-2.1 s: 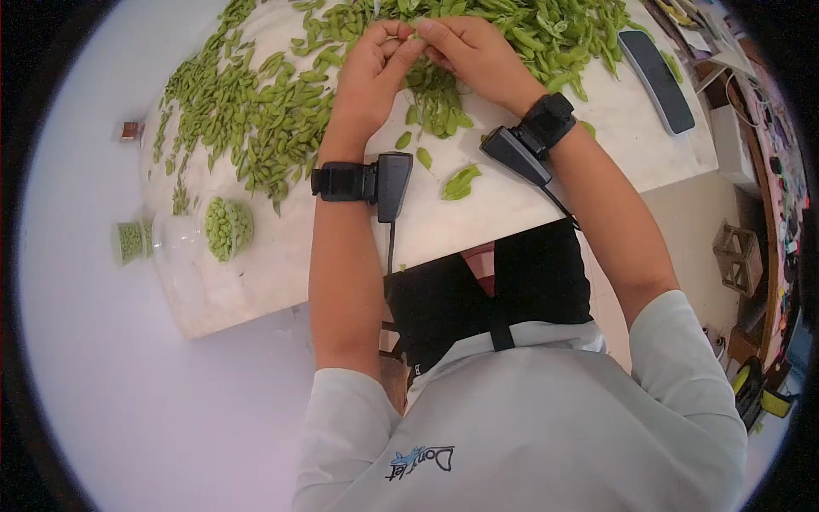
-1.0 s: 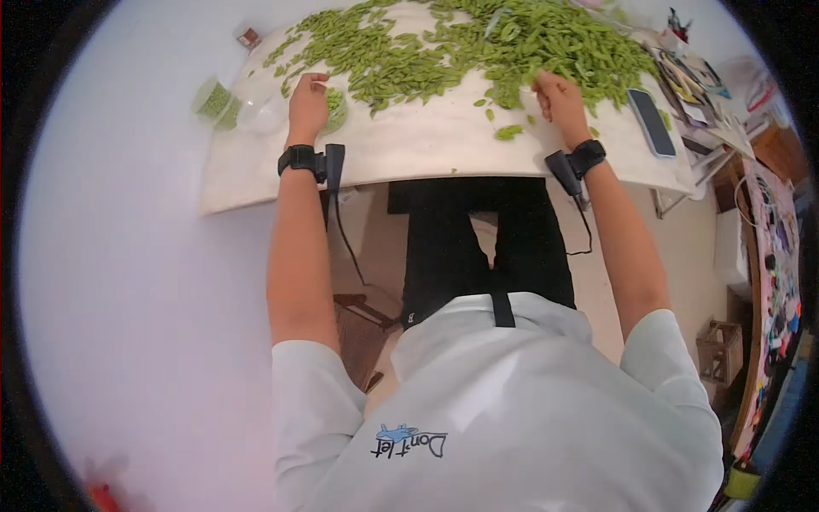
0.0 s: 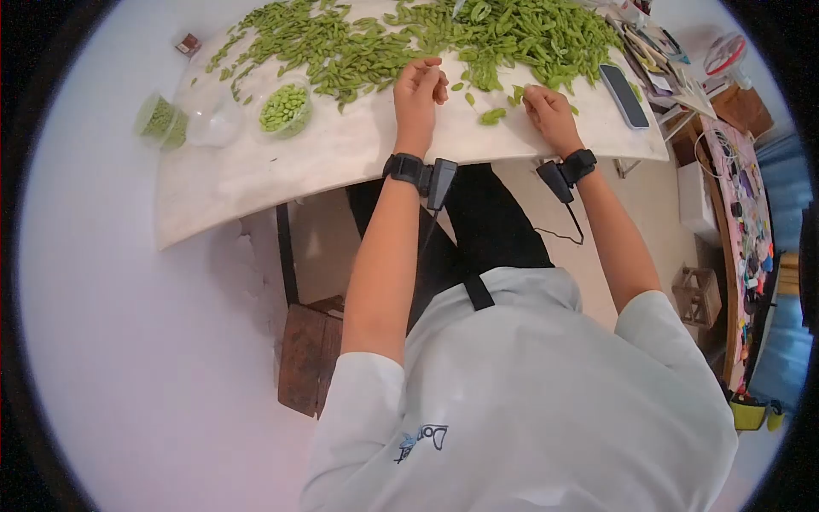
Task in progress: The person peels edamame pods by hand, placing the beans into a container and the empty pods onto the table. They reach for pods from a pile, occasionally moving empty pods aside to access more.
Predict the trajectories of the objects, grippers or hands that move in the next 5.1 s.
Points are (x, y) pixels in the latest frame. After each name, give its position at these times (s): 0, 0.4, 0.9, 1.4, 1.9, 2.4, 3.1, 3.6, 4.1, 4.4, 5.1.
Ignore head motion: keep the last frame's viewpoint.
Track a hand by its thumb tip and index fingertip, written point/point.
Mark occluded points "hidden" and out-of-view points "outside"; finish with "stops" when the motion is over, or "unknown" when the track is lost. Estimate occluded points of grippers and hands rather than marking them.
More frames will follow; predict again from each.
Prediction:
green edamame pod: (518, 93) (517, 94) (513, 93) (489, 17) (490, 15) hidden hidden hidden hidden hidden hidden
left hand: (436, 69)/(442, 65) (434, 69)/(442, 67) (442, 73)/(447, 70) (485, 31)/(479, 28) (485, 30)/(480, 21) (484, 24)/(481, 18) (498, 35)/(490, 32) (494, 29)/(489, 20) (486, 29)/(485, 27) stops
right hand: (528, 85)/(532, 111) (529, 87)/(535, 113) (524, 87)/(532, 112) (509, 16)/(506, 35) (499, 19)/(492, 34) (482, 12)/(486, 33) (490, 22)/(500, 46) (495, 18)/(498, 40) (491, 21)/(495, 39) (489, 21)/(501, 42) (489, 25)/(504, 42)

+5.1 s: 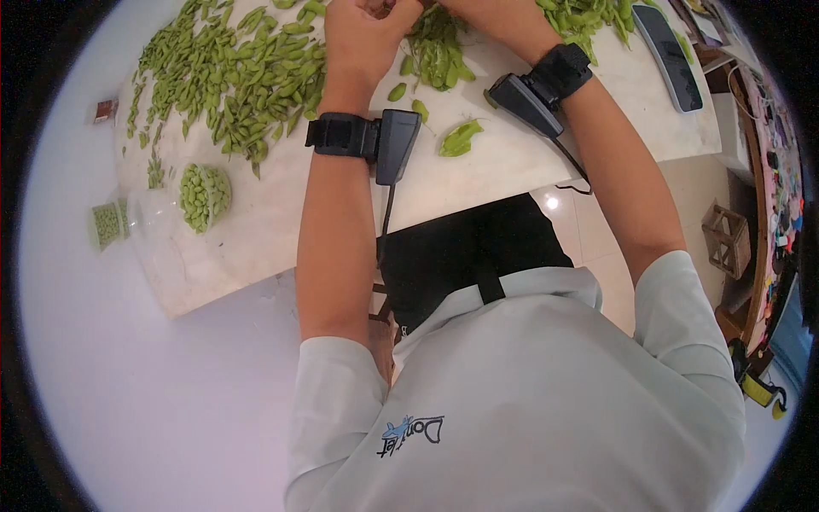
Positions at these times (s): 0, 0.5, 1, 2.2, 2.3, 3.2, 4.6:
left hand: outside outside outside (413, 5)/outside (407, 5)/(397, 1) outside outside
right hand: outside outside outside outside/(423, 17) outside/(426, 18) outside outside

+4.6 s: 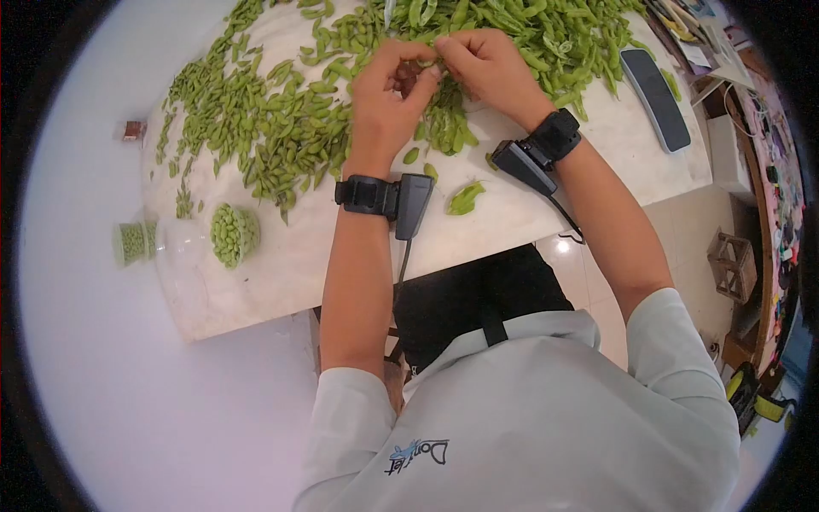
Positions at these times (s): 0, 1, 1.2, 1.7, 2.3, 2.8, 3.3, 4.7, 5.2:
green edamame pod: (434, 54) (436, 38) (429, 42) hidden hidden hidden hidden hidden hidden
green edamame pod: hidden hidden hidden hidden (416, 42) (408, 55) (408, 51) hidden (407, 57)
left hand: (436, 74)/(427, 60) (212, 242)/(202, 246) (236, 170)/(222, 185) (334, 74)/(341, 59) (410, 51)/(415, 36) (394, 57)/(391, 50) (395, 51)/(387, 44) (409, 57)/(410, 35) (397, 53)/(404, 49)
right hand: (437, 45)/(460, 65) (441, 32)/(454, 60) (439, 41)/(444, 56) (457, 21)/(447, 20) (434, 45)/(437, 72) (422, 59)/(439, 86) (424, 51)/(420, 66) (454, 21)/(446, 51) (415, 64)/(417, 88)

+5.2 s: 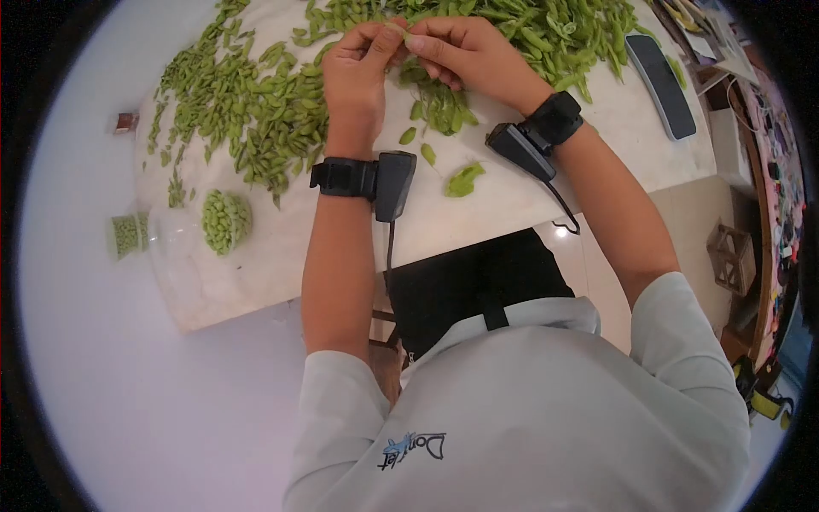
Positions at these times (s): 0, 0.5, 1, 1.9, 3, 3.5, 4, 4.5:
green edamame pod: (402, 33) (411, 31) (413, 33) (412, 30) (430, 45) (429, 52) (421, 19) (433, 41)
left hand: (391, 29)/(400, 25) (396, 30)/(408, 31) (401, 38)/(406, 47) (400, 34)/(407, 46) (419, 43)/(418, 28) (408, 44)/(411, 42) (392, 35)/(395, 25) (441, 52)/(430, 44)
right hand: (411, 40)/(413, 65) (419, 38)/(418, 62) (413, 44)/(416, 69) (415, 43)/(420, 70) (425, 23)/(447, 52) (420, 36)/(432, 65) (431, 16)/(468, 47) (430, 18)/(454, 48)

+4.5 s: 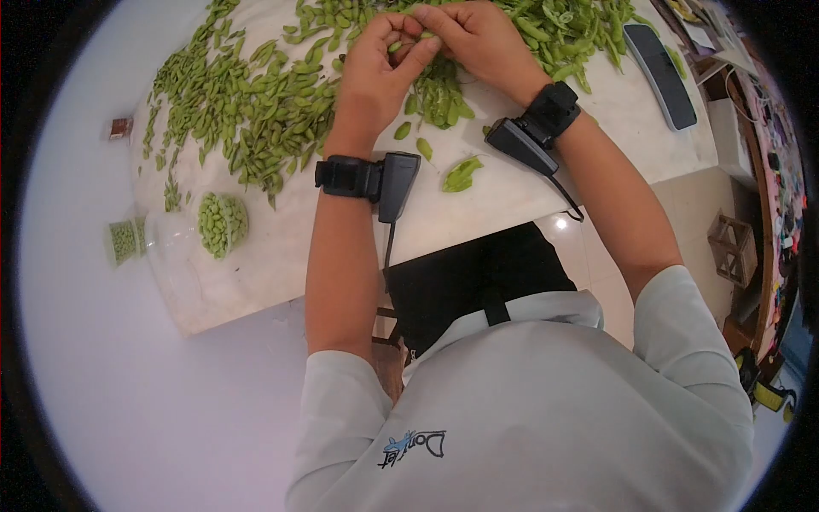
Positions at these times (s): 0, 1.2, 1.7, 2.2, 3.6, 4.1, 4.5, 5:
green edamame pod: (425, 33) (403, 30) hidden hidden hidden hidden hidden hidden
left hand: (434, 44)/(422, 36) (200, 220)/(196, 217) (263, 63)/(257, 54) (270, 57)/(269, 46) (384, 11)/(400, 15) (405, 11)/(411, 13) (391, 9)/(399, 27) (394, 2)/(403, 16)
right hand: (421, 10)/(447, 39) (408, 27)/(422, 44) outside outside (415, 15)/(429, 41) (422, 9)/(423, 47) (414, 17)/(415, 43) (411, 15)/(418, 42)

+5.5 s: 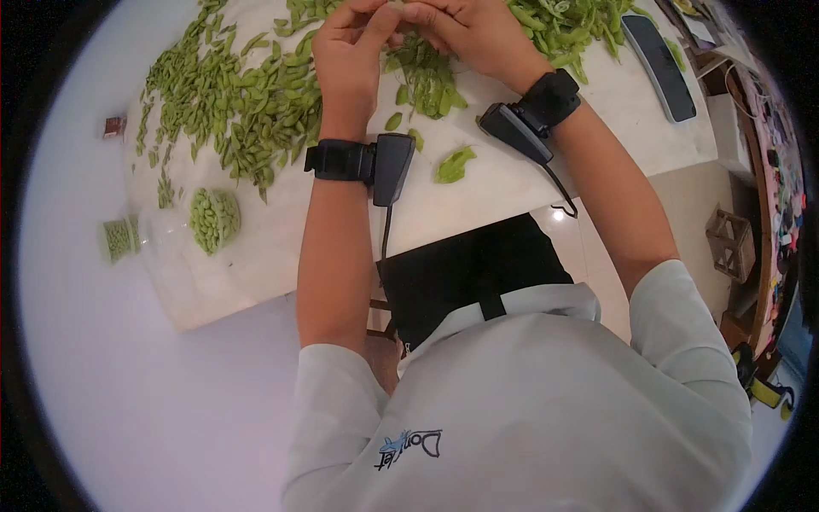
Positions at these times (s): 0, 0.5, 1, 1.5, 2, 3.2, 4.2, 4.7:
left hand: (390, 3)/outside (385, 10)/(391, 1) (385, 8)/outside (387, 10)/(378, 7) (379, 4)/outside (379, 12)/outside (374, 11)/outside (370, 11)/outside
right hand: (406, 5)/(415, 29) (401, 18)/(411, 19) (407, 14)/(410, 20) (406, 18)/(406, 23) (408, 8)/(409, 12) (408, 5)/(409, 13) (404, 10)/(407, 21) (405, 11)/(404, 19)

